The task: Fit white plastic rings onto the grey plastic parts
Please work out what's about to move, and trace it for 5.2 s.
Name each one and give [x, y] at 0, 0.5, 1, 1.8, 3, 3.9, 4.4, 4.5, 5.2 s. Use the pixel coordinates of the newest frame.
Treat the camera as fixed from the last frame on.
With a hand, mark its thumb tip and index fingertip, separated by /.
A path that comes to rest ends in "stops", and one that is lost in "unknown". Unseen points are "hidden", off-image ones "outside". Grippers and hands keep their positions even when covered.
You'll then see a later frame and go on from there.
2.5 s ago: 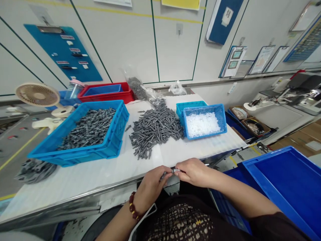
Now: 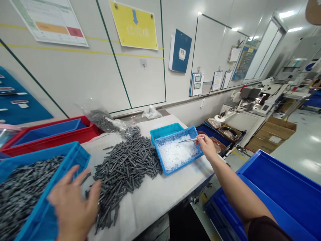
thin metal rod tool: [190, 140] [191, 140] [191, 144] [188, 145] [163, 177] [185, 144] [183, 140] [184, 140] [184, 144]
left hand: [102, 180]/[101, 171] [147, 170]/[148, 162] [148, 171]/[149, 163] [149, 170]/[152, 164] [160, 180]/[159, 181] [153, 174]/[153, 163] stops
right hand: [198, 137]/[196, 138] [200, 137]/[198, 139] [198, 144]/[196, 144] [197, 147]/[196, 149] [163, 175]/[163, 172] [196, 140]/[194, 143] [192, 134]/[192, 139] stops

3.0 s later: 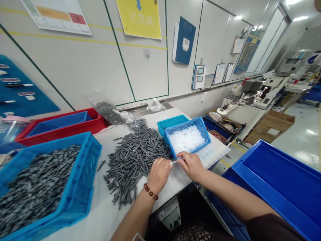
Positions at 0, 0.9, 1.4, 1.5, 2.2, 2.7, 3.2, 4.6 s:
thin metal rod tool: [175, 162] [194, 132] [192, 129] [192, 129] [192, 133] [190, 136] [188, 137] [172, 161]
left hand: [173, 164]/[171, 166] [166, 160]/[165, 150] [164, 158]/[164, 150] [164, 158]/[164, 150] [164, 158]/[165, 151] [164, 159]/[165, 152] [165, 159]/[166, 152] [172, 165]/[172, 168]
right hand: [176, 159]/[174, 158] [205, 128]/[202, 132] [200, 123]/[199, 128] [200, 123]/[200, 128] [201, 123]/[200, 129] [198, 127]/[197, 133] [195, 129]/[195, 134] [171, 162]/[169, 159]

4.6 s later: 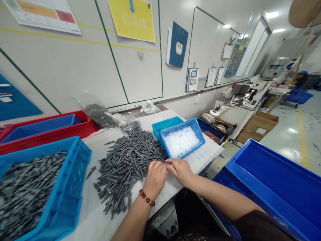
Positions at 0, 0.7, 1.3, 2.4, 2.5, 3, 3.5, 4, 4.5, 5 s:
thin metal rod tool: [168, 163] [202, 150] [204, 149] [200, 145] [201, 144] [180, 158] [173, 167] [185, 151] [200, 151] [201, 150]
left hand: [168, 167]/[168, 171] [162, 163]/[163, 154] [162, 163]/[163, 155] [161, 162]/[162, 155] [161, 162]/[162, 156] [167, 164]/[166, 161] [170, 168]/[169, 172] [165, 166]/[165, 155] [162, 163]/[162, 155] [163, 163]/[164, 156]
right hand: [167, 165]/[164, 162] [214, 144]/[210, 149] [215, 145]/[211, 150] [206, 139]/[207, 145] [207, 139]/[208, 145] [191, 150]/[191, 154] [174, 161]/[173, 164] [198, 144]/[194, 149] [211, 144]/[209, 149] [212, 146]/[209, 150]

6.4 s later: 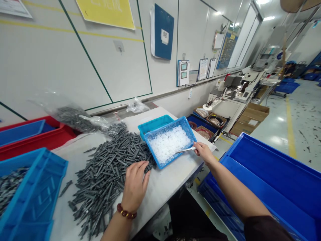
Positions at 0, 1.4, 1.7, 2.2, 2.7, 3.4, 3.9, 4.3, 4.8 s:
thin metal rod tool: [187, 149] [162, 174] [177, 153] [184, 149] [182, 147] [168, 166] [162, 172] [184, 141] [180, 144]
left hand: [148, 171]/[150, 163] [159, 178]/[160, 175] [154, 176]/[150, 161] [151, 173]/[150, 160] [151, 173]/[151, 161] [155, 173]/[155, 173] [159, 178]/[158, 169] [151, 173]/[150, 160] [151, 173]/[150, 160]
right hand: [194, 141]/[194, 148] [161, 169]/[162, 177] [189, 147]/[187, 154] [196, 144]/[195, 151] [192, 143]/[191, 150] [178, 156]/[178, 163] [167, 160]/[168, 168] [196, 135]/[195, 142] [189, 136]/[189, 143]

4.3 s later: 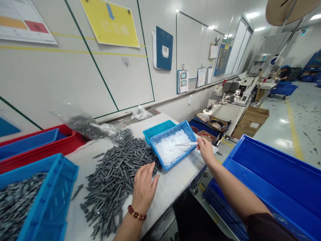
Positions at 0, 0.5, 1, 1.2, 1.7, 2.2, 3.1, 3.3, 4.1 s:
thin metal rod tool: [187, 144] [183, 146] [175, 162] [173, 169] [174, 164] [186, 154] [175, 167] [172, 172] [190, 146]
left hand: [157, 175]/[156, 162] [157, 174]/[156, 162] [161, 175]/[160, 168] [161, 175]/[161, 177] [162, 177]/[159, 165] [157, 175]/[157, 164] [161, 175]/[161, 171] [163, 177]/[163, 177] [159, 175]/[158, 163]
right hand: [198, 137]/[197, 144] [191, 138]/[192, 146] [185, 150]/[186, 158] [181, 157]/[182, 165] [187, 155]/[185, 163] [197, 150]/[195, 157] [186, 156]/[186, 164] [181, 161]/[182, 168] [202, 142]/[200, 149]

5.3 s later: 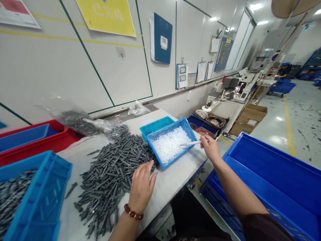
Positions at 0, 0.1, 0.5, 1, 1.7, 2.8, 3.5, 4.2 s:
thin metal rod tool: [191, 143] [191, 143] [191, 145] [172, 165] [149, 217] [118, 172] [122, 173] [129, 180]
left hand: [155, 173]/[155, 161] [155, 173]/[154, 161] [155, 173]/[154, 161] [161, 175]/[160, 174] [133, 227]/[121, 213] [107, 184]/[107, 174] [102, 184]/[111, 178] [110, 191]/[116, 185]
right hand: [201, 136]/[200, 143] [201, 136]/[201, 144] [199, 138]/[199, 144] [181, 151]/[182, 158] [150, 194]/[152, 196] [116, 175]/[109, 173] [121, 175]/[115, 175] [130, 181]/[133, 184]

